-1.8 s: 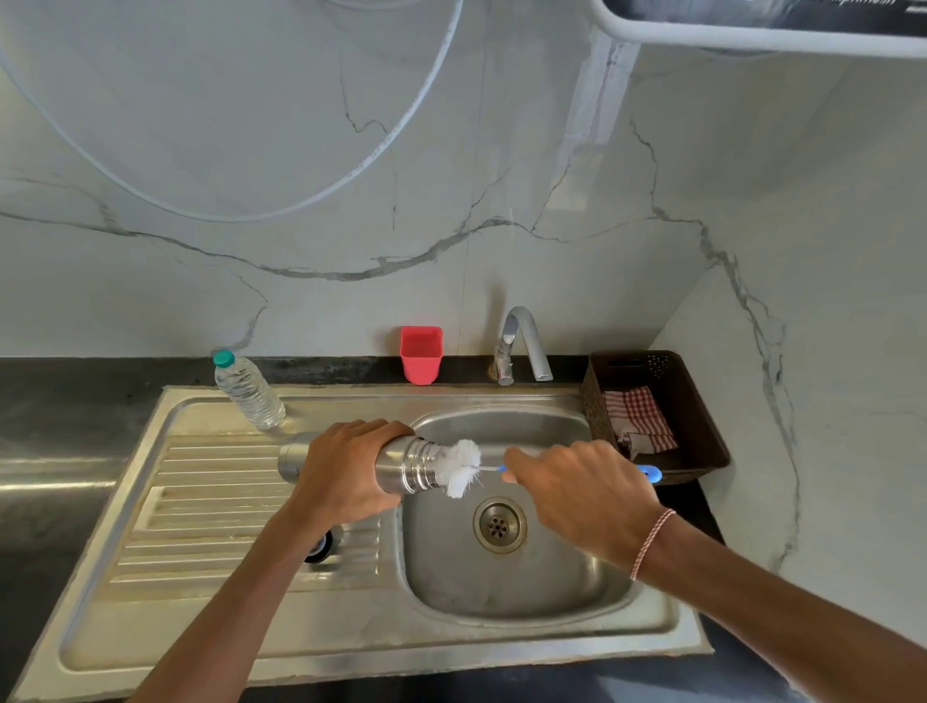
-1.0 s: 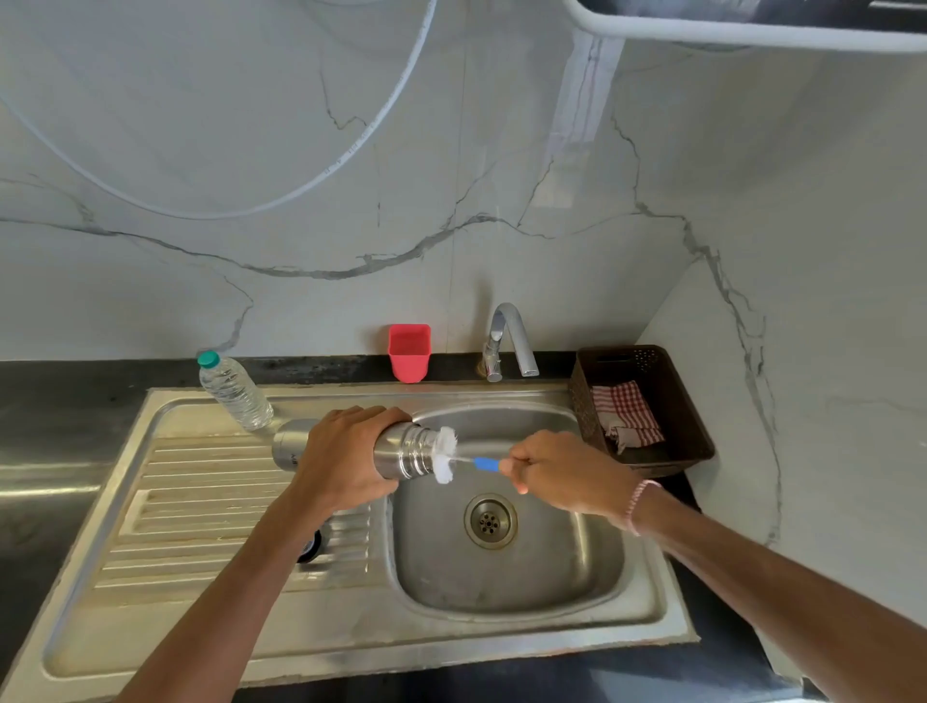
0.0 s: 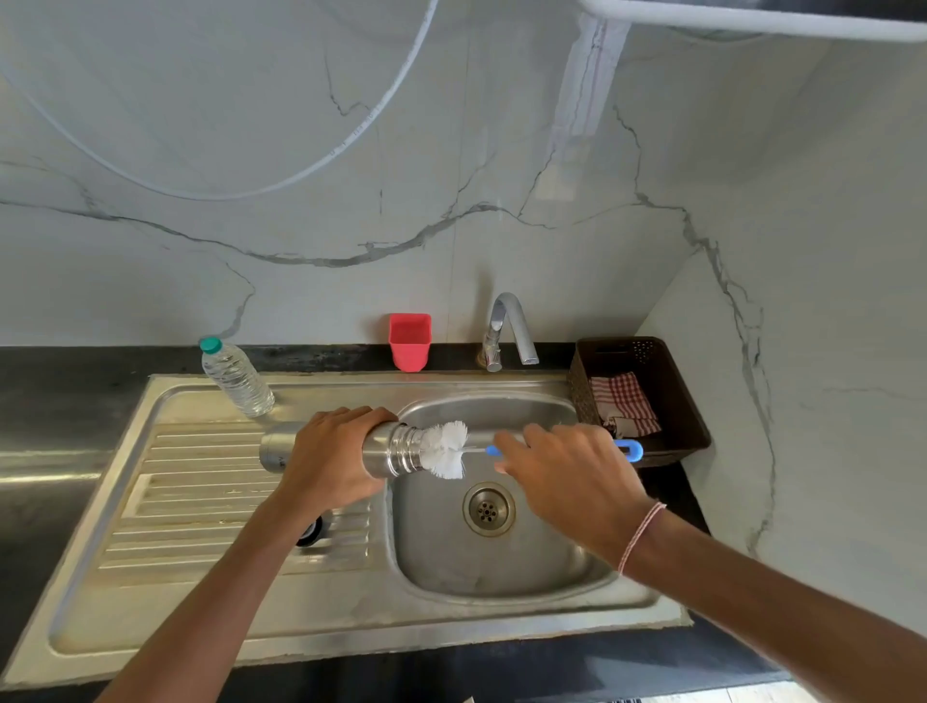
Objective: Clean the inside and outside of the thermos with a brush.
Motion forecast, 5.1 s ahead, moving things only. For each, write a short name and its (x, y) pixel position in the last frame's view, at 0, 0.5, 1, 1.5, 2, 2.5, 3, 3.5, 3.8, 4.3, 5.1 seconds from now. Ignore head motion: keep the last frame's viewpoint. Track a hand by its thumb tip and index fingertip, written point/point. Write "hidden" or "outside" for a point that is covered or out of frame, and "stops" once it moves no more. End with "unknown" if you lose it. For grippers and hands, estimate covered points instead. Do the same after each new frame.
stainless steel thermos: (342, 448) (330, 446) (344, 447) (350, 458) (368, 466) (360, 470) (357, 474) (355, 474) (356, 472) (345, 460) (316, 449)
blue and white bottle brush: (456, 449) (476, 443) (466, 450) (447, 457) (439, 467) (435, 487) (434, 479) (430, 479) (432, 481) (440, 461) (476, 457)
left hand: (389, 486)/(393, 431) (374, 479)/(380, 423) (392, 479)/(396, 422) (393, 496)/(404, 439) (408, 505)/(413, 450) (401, 512)/(409, 454) (399, 519)/(410, 459) (398, 515)/(407, 455) (399, 510)/(408, 451) (390, 494)/(399, 436) (365, 483)/(368, 423)
right hand: (524, 473)/(523, 460) (550, 443)/(554, 439) (532, 448)/(549, 460) (524, 474)/(527, 480) (514, 493)/(501, 488) (482, 489)/(484, 517) (502, 508)/(495, 505) (489, 486)/(488, 492) (479, 485)/(492, 495) (503, 467)/(516, 467) (537, 458)/(550, 474)

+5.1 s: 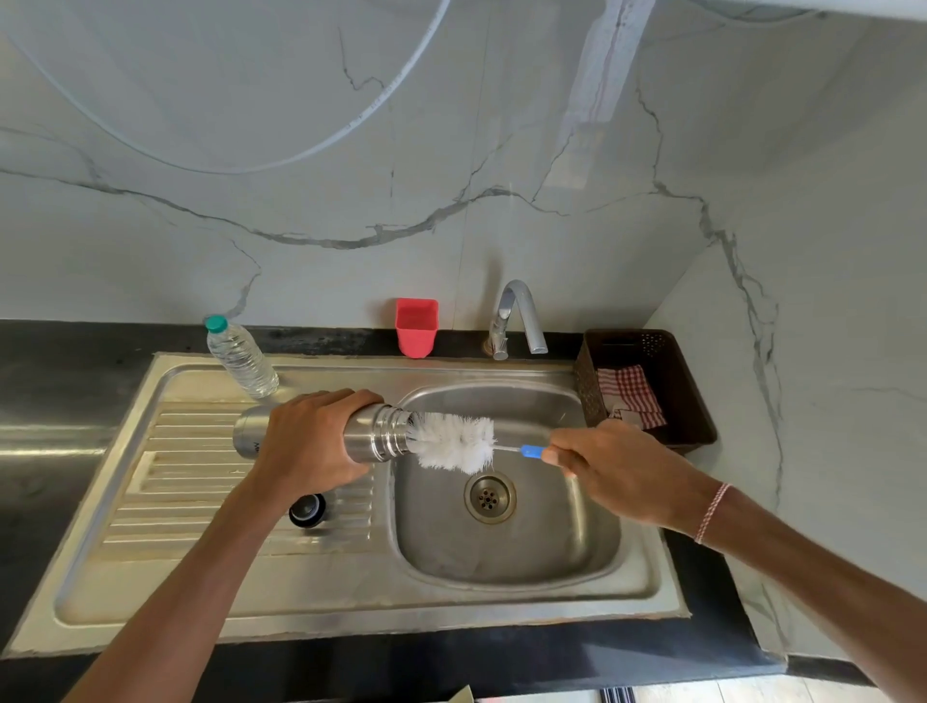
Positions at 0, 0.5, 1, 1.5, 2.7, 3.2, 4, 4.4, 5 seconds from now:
blue and white bottle brush: (484, 445) (500, 453) (502, 446) (515, 441) (528, 408) (525, 411) (543, 400) (512, 426) (527, 333)
left hand: (370, 467)/(374, 407) (364, 476)/(367, 414) (364, 483)/(369, 417) (366, 477)/(373, 419) (381, 473)/(389, 420) (371, 452)/(362, 397) (372, 469)/(374, 408) (367, 447)/(349, 396) (370, 468)/(372, 413)
right hand: (545, 448)/(558, 465) (569, 460)/(584, 474) (563, 463)/(562, 451) (573, 438)/(567, 435) (576, 387)/(606, 393) (574, 419)/(570, 409) (586, 404)/(580, 393) (561, 454)/(582, 463) (569, 301)/(592, 307)

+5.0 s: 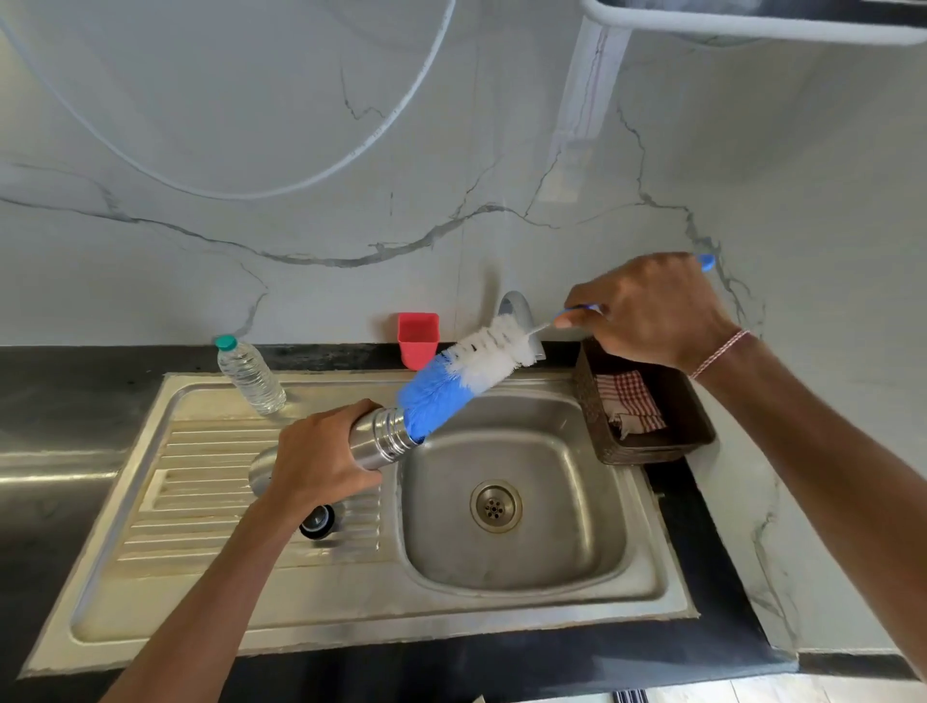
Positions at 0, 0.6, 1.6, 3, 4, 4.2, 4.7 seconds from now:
stainless steel thermos: (330, 454) (337, 430) (370, 458) (378, 422) (367, 410) (370, 410) (379, 424)
blue and white bottle brush: (524, 338) (527, 454) (499, 470) (486, 304) (436, 285) (442, 273) (477, 261)
left hand: (379, 474)/(379, 421) (381, 441)/(360, 390) (417, 437)/(373, 405) (419, 416)/(386, 379) (406, 396)/(370, 369) (409, 396)/(375, 369) (418, 409)/(382, 379)
right hand: (562, 306)/(584, 311) (563, 480)/(568, 510) (520, 515)/(519, 526) (520, 307)/(519, 310) (453, 267)/(456, 264) (462, 251)/(467, 249) (514, 243)/(521, 248)

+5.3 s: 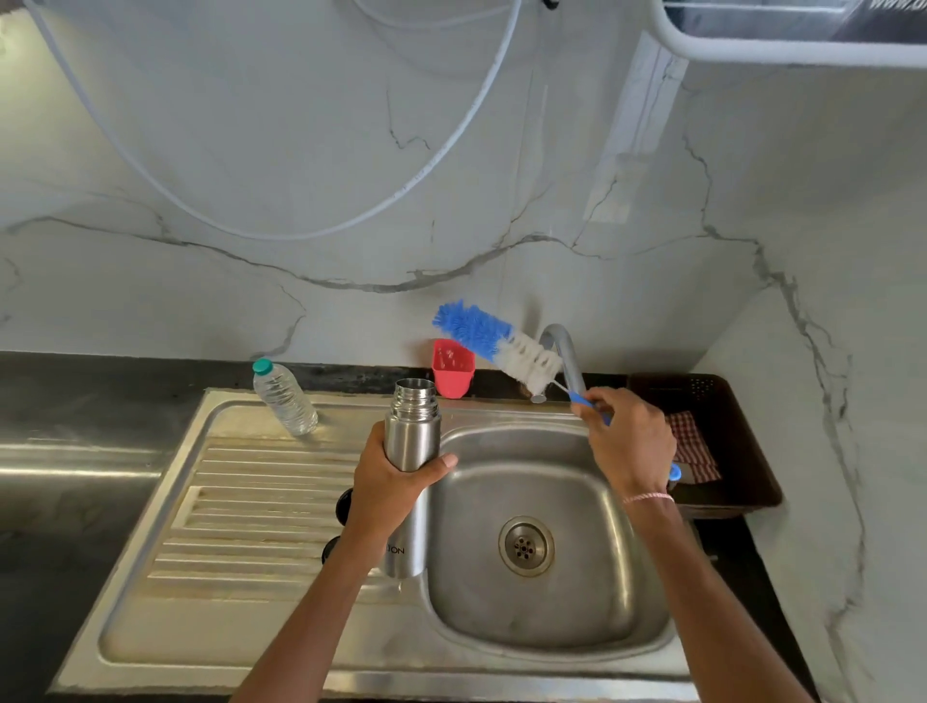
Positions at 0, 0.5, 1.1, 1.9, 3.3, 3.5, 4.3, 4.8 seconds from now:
stainless steel thermos: (408, 481) (448, 488) (479, 512) (486, 539) (468, 529) (488, 541) (480, 533) (484, 535)
blue and white bottle brush: (546, 373) (605, 454) (578, 458) (607, 486) (612, 491) (556, 469) (607, 481) (612, 479)
left hand: (454, 460)/(414, 429) (494, 457)/(459, 431) (532, 481)/(505, 441) (536, 510)/(515, 483) (502, 501)/(485, 472) (527, 517)/(519, 492) (504, 483)/(498, 482) (523, 501)/(507, 475)
right hand: (576, 406)/(585, 400) (655, 460)/(652, 524) (633, 473)/(638, 517) (659, 508)/(669, 555) (673, 503)/(673, 549) (619, 477)/(627, 525) (673, 494)/(667, 538) (679, 489)/(671, 535)

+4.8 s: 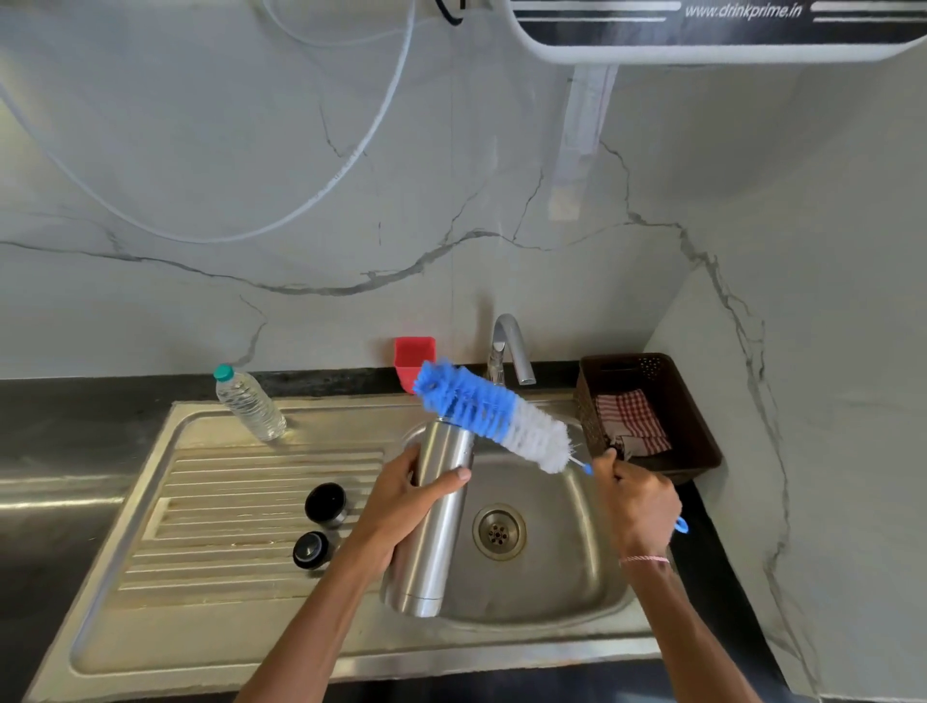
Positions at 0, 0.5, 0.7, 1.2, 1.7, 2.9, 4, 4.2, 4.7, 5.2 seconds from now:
stainless steel thermos: (435, 507) (430, 509) (438, 508) (435, 510) (435, 511) (411, 509) (419, 502) (397, 504) (391, 493) (396, 479)
blue and white bottle brush: (556, 449) (542, 447) (501, 433) (499, 429) (505, 432) (531, 446) (483, 428) (518, 442) (522, 442) (535, 422)
left hand: (468, 473)/(455, 451) (473, 477)/(442, 451) (477, 471)/(461, 445) (479, 486)/(456, 455) (472, 484)/(457, 450) (455, 485)/(424, 461) (458, 480)/(439, 449) (442, 485)/(411, 441) (429, 472)/(411, 450) (433, 463)/(414, 429)
right hand: (614, 452)/(612, 496) (601, 448)/(600, 493) (562, 433)/(564, 477) (562, 426)/(565, 470) (570, 430)/(571, 474) (593, 447)/(592, 491) (549, 424)/(551, 465) (576, 434)/(579, 476) (576, 440)/(579, 483) (592, 438)/(591, 478)

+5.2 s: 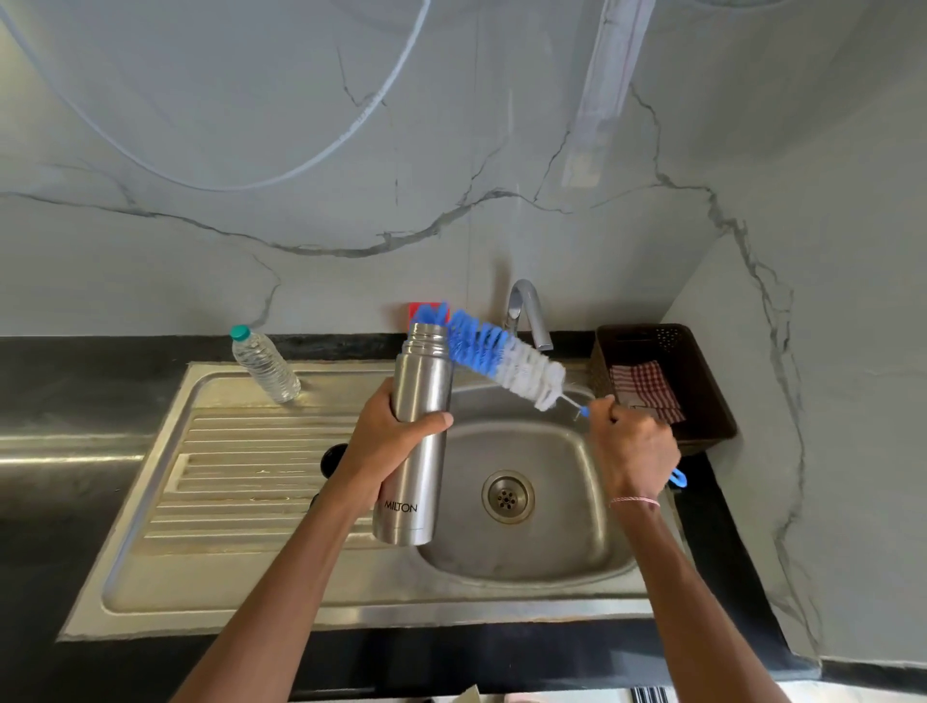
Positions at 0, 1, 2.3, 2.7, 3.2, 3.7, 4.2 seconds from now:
stainless steel thermos: (414, 438) (422, 461) (449, 472) (450, 468) (444, 464) (437, 471) (389, 464)
blue and white bottle brush: (552, 387) (509, 392) (493, 395) (514, 392) (499, 378) (473, 392) (512, 321)
left hand: (451, 422)/(431, 389) (466, 431)/(446, 399) (498, 443)/(475, 408) (485, 435)/(469, 412) (483, 436)/(462, 403) (467, 443)/(461, 428) (423, 444)/(404, 420)
right hand: (609, 404)/(607, 443) (574, 389)/(574, 432) (560, 389)/(561, 432) (577, 393)/(574, 436) (563, 379)/(561, 424) (532, 391)/(530, 438) (551, 323)/(565, 362)

